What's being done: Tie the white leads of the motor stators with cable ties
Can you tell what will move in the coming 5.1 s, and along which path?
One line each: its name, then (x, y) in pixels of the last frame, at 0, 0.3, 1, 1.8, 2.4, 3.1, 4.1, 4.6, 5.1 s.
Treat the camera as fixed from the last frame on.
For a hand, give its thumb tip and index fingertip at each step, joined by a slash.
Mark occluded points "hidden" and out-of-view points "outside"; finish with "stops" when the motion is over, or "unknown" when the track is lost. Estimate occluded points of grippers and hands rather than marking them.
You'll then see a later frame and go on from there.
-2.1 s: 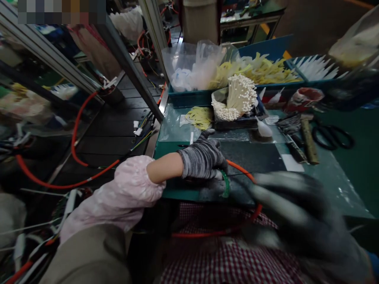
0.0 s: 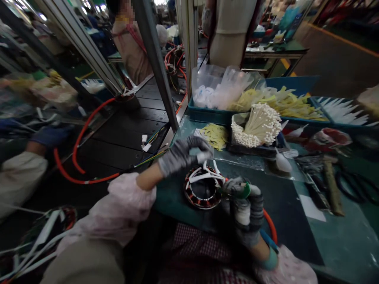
motor stator with white leads and orange cable: (203, 187) (203, 186) (205, 186) (203, 184) (215, 206) (227, 209) (237, 208) (234, 196) (210, 180)
left hand: (211, 154)/(210, 153) (208, 134)/(202, 134) (210, 212)/(216, 197) (183, 181)/(186, 168) (203, 236)/(209, 187) (216, 228)/(234, 196) (234, 221)/(235, 194) (231, 210)/(233, 178) (209, 189)/(214, 185)
right hand: (238, 197)/(237, 188) (230, 198)/(226, 197) (253, 183)/(249, 191) (196, 193)/(194, 186) (204, 221)/(196, 214) (220, 217)/(222, 197) (241, 222)/(236, 213) unknown

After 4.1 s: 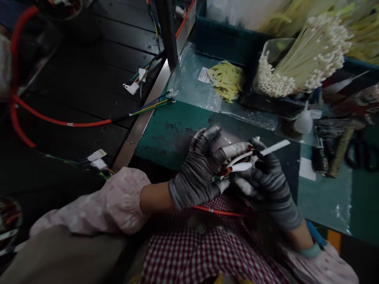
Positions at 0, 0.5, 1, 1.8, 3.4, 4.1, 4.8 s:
motor stator with white leads and orange cable: (236, 164) (239, 152) (210, 134) (213, 134) (210, 132) (210, 133) (205, 136)
left hand: (230, 176)/(243, 150) (229, 166)/(245, 131) (208, 144)/(215, 140) (207, 153)/(214, 147) (219, 155)/(222, 149) stops

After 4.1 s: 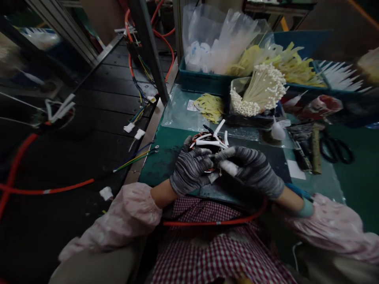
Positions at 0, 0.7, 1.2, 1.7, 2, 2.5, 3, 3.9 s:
white cable tie: (212, 164) hidden hidden (229, 154) (233, 143) (237, 143) stops
white cable tie: hidden hidden hidden hidden hidden (254, 173) (226, 188) (215, 178)
left hand: (217, 172)/(216, 165) (219, 171)/(217, 165) (200, 164)/(204, 164) (203, 175)/(200, 165) (212, 171)/(206, 166) (212, 175)/(209, 166) (214, 175)/(209, 165) (210, 178)/(208, 169)
right hand: (220, 164)/(217, 162) (208, 140)/(205, 144) (213, 149)/(203, 134) (239, 113)/(240, 109) (235, 110)/(234, 107) (281, 142)/(278, 138) (254, 209)/(230, 204) (217, 164)/(214, 163)

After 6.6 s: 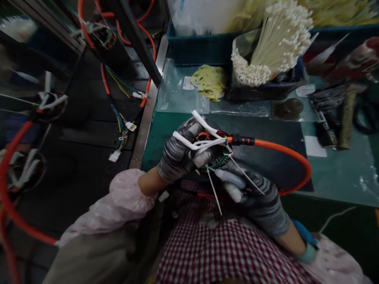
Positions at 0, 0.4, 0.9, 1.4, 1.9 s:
motor stator with white leads and orange cable: (212, 153) (208, 164) (223, 160) (241, 148) (240, 140)
white cable tie: (246, 175) (233, 186) (240, 174) (255, 157) hidden
white cable tie: (214, 192) (212, 196) (224, 194) (243, 187) (257, 175)
small white glue bottle: (231, 179) (223, 182) (240, 180) (269, 167) (275, 148)
left hand: (208, 155)/(206, 122) (202, 172)/(205, 136) (219, 169)/(222, 135) (255, 144)/(250, 123) (267, 122)/(247, 117)
right hand: (226, 183)/(219, 171) (216, 185)/(219, 176) (227, 182)/(226, 178) (250, 171)/(245, 162) (254, 151)/(255, 145)

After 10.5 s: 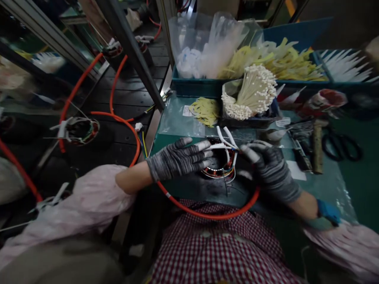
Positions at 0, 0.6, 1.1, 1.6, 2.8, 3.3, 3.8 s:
motor stator with white leads and orange cable: (217, 159) (212, 156) stops
left hand: (198, 164)/(212, 164) (199, 159)/(201, 162) (235, 168)/(245, 167) (246, 172)/(251, 154) (206, 112)/(205, 108) (188, 117)/(192, 105) (213, 171)/(222, 164)
right hand: (238, 164)/(236, 147) (225, 157)/(222, 164) (244, 163)/(233, 153) (249, 191)/(237, 186) (220, 171)/(219, 163) (254, 158)/(237, 154) (261, 150)/(241, 152)

